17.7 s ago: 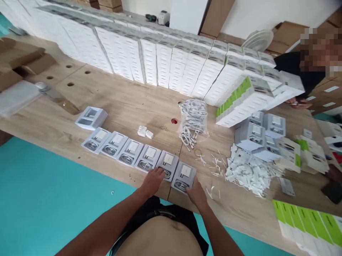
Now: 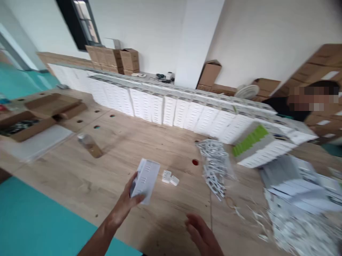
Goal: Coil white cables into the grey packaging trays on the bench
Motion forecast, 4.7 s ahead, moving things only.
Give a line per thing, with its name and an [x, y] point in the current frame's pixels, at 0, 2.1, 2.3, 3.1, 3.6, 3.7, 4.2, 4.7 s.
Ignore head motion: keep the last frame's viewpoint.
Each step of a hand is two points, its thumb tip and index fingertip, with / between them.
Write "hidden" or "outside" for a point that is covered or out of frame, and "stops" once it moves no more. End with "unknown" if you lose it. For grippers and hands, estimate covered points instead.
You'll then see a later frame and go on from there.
stack of empty grey trays: [145, 181] hidden [220, 254] outside outside outside outside outside
empty grey tray: hidden [242, 235] [235, 233] [229, 230] stops
empty grey tray: hidden hidden hidden [266, 247] [255, 236] stops
empty grey tray: hidden hidden hidden hidden [218, 252] [232, 241] [276, 243] [279, 248]

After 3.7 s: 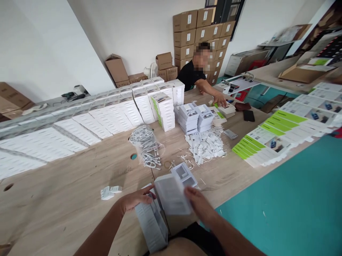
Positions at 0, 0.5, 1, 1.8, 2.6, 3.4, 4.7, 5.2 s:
stack of empty grey trays: [151, 225] [179, 215] [198, 174] [192, 172] [191, 176] [164, 212] outside outside
empty grey tray: [173, 195] [197, 169] stops
empty grey tray: hidden hidden hidden hidden [233, 150] [231, 159] stops
left hand: [151, 200]/[160, 186] [175, 196]/[179, 178] [200, 170]/[192, 161] [193, 164]/[191, 165] [188, 168]/[191, 170] [166, 202]/[162, 196] outside outside
right hand: [185, 191]/[184, 195] [206, 176]/[206, 177] [202, 178]/[203, 180] [221, 152]/[220, 153] [246, 147]/[244, 150] [169, 219]/[167, 218] outside outside/[89, 239]

